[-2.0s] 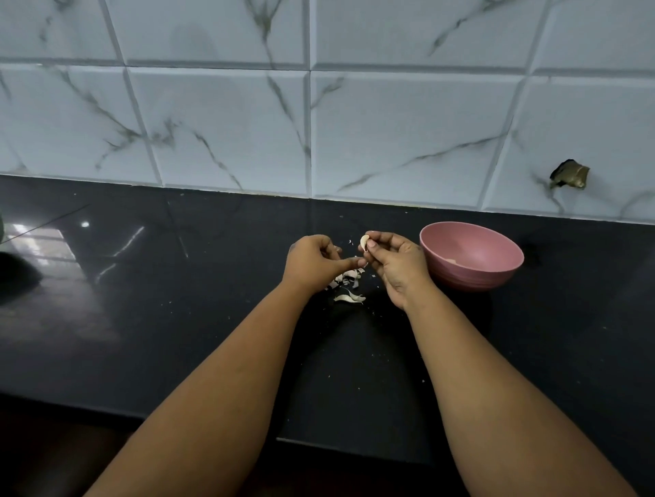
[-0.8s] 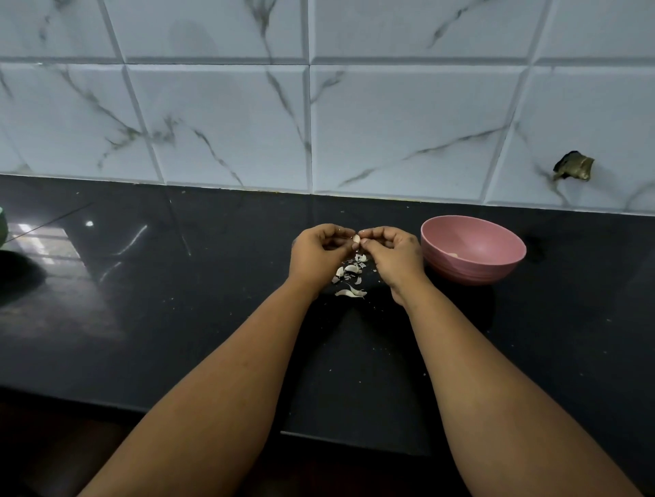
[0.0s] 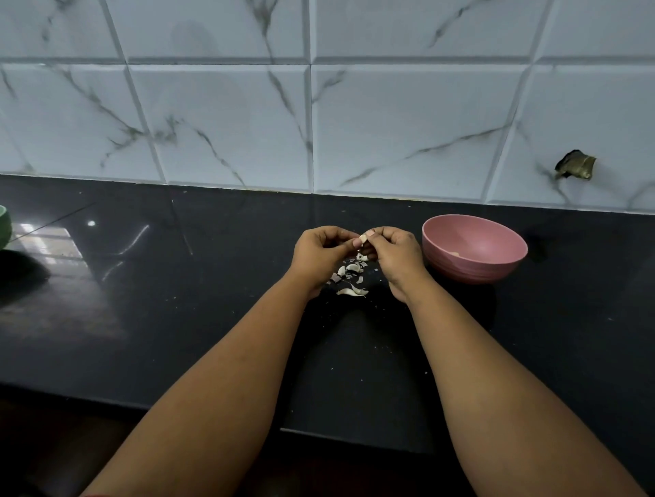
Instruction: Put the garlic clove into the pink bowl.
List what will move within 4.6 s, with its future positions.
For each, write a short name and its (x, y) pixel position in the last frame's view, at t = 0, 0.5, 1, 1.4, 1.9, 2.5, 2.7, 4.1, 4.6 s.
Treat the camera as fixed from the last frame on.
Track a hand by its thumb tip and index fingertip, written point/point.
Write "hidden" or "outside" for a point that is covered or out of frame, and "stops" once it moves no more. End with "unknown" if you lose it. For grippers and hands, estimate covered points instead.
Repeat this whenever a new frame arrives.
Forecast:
small garlic clove: (364, 237) (360, 238) (355, 239) (354, 241) (351, 243) (360, 243) (356, 240) (353, 243) (360, 241)
left hand: (359, 245)/(360, 242) (354, 245)/(355, 237) (346, 246)/(350, 238) (346, 246)/(351, 237) (350, 238)/(346, 243) (356, 240)/(353, 242) (351, 236)/(349, 238) (349, 240)/(347, 235) (354, 240)/(356, 235)
right hand: (368, 234)/(361, 239) (374, 233)/(362, 234) (373, 244)/(375, 246) (371, 226)/(361, 236) (353, 237)/(353, 240) (363, 235)/(356, 241) (362, 234)/(355, 241) (361, 243)/(362, 235) (373, 243)/(360, 234)

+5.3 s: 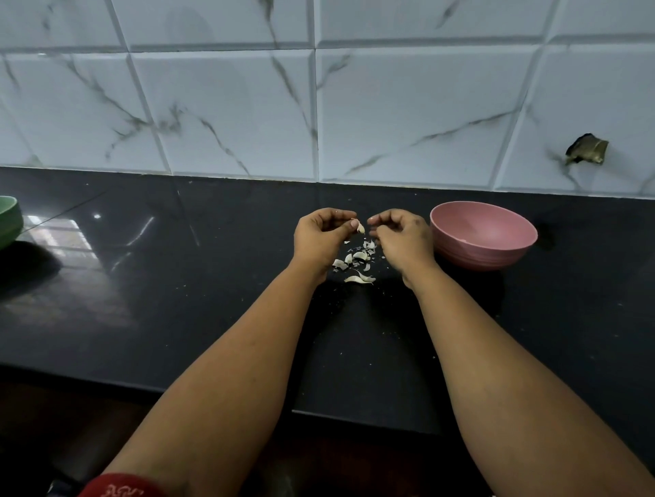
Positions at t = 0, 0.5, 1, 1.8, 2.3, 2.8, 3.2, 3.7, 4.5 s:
small garlic clove: (359, 227) (359, 225) (356, 222) (363, 218) (360, 224) (363, 222) (365, 216) (366, 216) (357, 222)
left hand: (356, 226)/(354, 219) (352, 224)/(353, 222) (351, 225)/(351, 219) (354, 223)/(341, 218) (358, 221)/(359, 223) (358, 223)/(365, 226) (359, 214)/(369, 220) (360, 217)/(371, 224) (347, 222)/(361, 223)
right hand: (381, 230)/(368, 225) (359, 229)/(361, 224) (361, 225)/(360, 219) (367, 217)/(363, 217) (364, 225)/(362, 219) (367, 218)/(361, 217) (370, 214)/(368, 207) (367, 218)/(367, 208) (361, 225)/(355, 214)

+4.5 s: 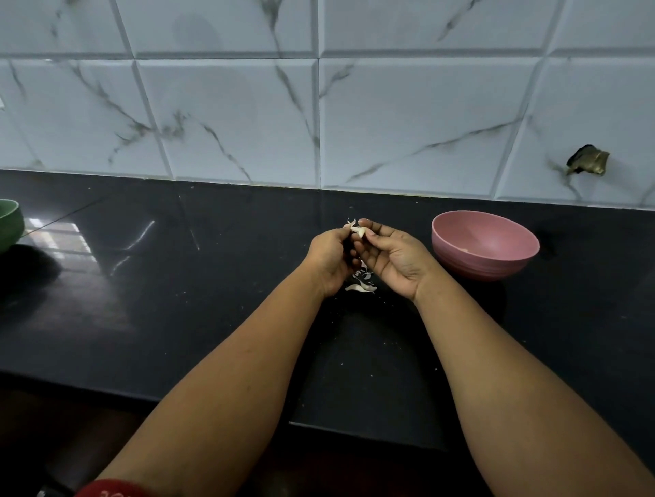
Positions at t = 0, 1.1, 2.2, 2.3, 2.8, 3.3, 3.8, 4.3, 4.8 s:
left hand: (348, 230)/(363, 231) (360, 231)/(361, 231) (354, 227)/(362, 234) (360, 228)/(366, 234) (367, 241)/(367, 236) (362, 236)/(366, 235) (366, 239)/(364, 237) stops
right hand: (363, 233)/(357, 222) (362, 236)/(361, 224) (363, 234)/(368, 229) (365, 233)/(371, 227) (370, 237)/(369, 233) (375, 234)/(369, 230) (369, 233)/(367, 234) (371, 235)/(368, 233) (377, 237)/(368, 233)

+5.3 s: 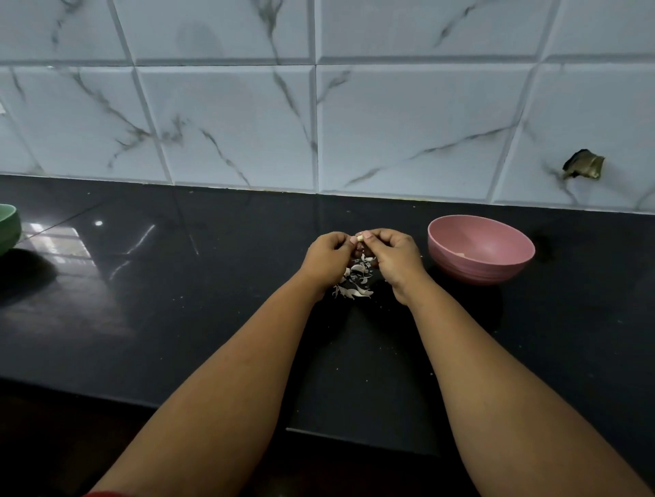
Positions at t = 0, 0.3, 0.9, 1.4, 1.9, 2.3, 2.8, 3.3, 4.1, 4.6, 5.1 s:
left hand: (353, 236)/(360, 250) (341, 237)/(347, 253) (362, 242)/(359, 236) (351, 237)/(353, 240) (346, 239)/(345, 241) (344, 240)/(346, 244) (354, 237)/(355, 242) (348, 241)/(352, 240) (352, 240)/(352, 242) (340, 242)/(350, 239) (367, 249)/(353, 253)
right hand: (364, 235)/(356, 237) (371, 226)/(365, 234) (363, 234)/(362, 232) (363, 241)/(357, 235) (361, 243)/(353, 240) (361, 241)/(353, 238) (360, 241)/(356, 235) (359, 242)/(355, 236) (361, 241)/(356, 236) (365, 239)/(359, 234) (373, 246)/(361, 235)

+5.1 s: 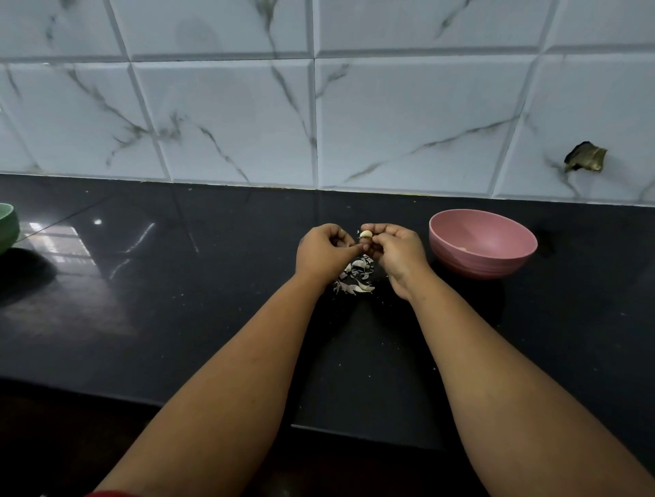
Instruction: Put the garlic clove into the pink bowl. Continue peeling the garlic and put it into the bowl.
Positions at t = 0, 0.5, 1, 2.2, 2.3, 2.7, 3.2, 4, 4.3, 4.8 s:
white unpeeled garlic clove: (359, 263) (359, 263) (359, 263) (359, 263) (359, 263) (359, 263) (359, 263) (359, 263) (359, 263) (369, 243)
left hand: (368, 244)/(353, 248) (357, 234)/(356, 239) (353, 227)/(357, 244) (359, 233)/(359, 238) (358, 233)/(360, 238) (350, 229)/(354, 233) (349, 216)/(348, 250) (342, 224)/(350, 236) (353, 245)/(342, 245) (331, 237)/(339, 233)
right hand: (374, 241)/(362, 230) (364, 232)/(359, 232) (373, 216)/(364, 231) (362, 231)/(363, 231) (361, 230)/(363, 232) (360, 237)/(359, 230) (361, 233)/(363, 229) (476, 211)/(468, 192) (385, 230)/(372, 224) (372, 242)/(361, 238)

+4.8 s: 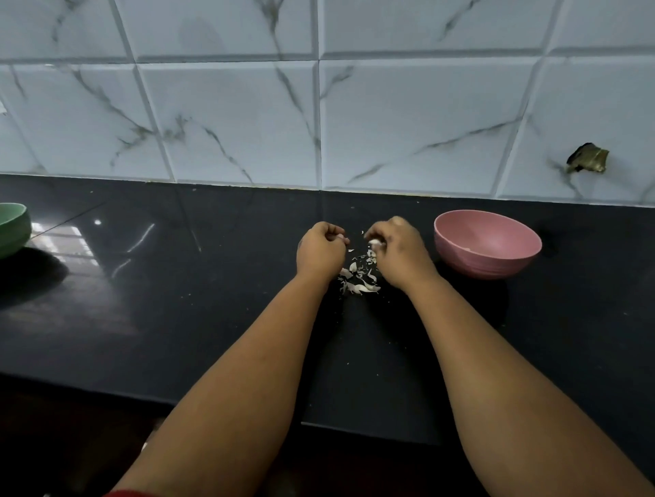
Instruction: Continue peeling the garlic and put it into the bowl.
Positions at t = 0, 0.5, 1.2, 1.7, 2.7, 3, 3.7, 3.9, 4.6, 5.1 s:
white unpeeled garlic clove: (375, 243) hidden hidden (383, 248) (362, 239) (363, 237) (372, 231) (373, 230) hidden hidden
left hand: (336, 237)/(345, 233) (348, 232)/(349, 233) (350, 234)/(351, 236) (373, 248)/(348, 255) (350, 229)/(358, 235) (351, 229)/(364, 239) (356, 234)/(355, 233) (369, 231)/(368, 231) (360, 238)/(363, 240) (359, 242)/(353, 241)
right hand: (377, 242)/(366, 238) (396, 221)/(390, 218) (393, 238)/(387, 239) (385, 249)/(380, 243) (362, 243)/(361, 233) (362, 243)/(354, 228) (370, 235)/(367, 224) (370, 234)/(368, 226) (365, 231)/(374, 233) (372, 255)/(375, 250)

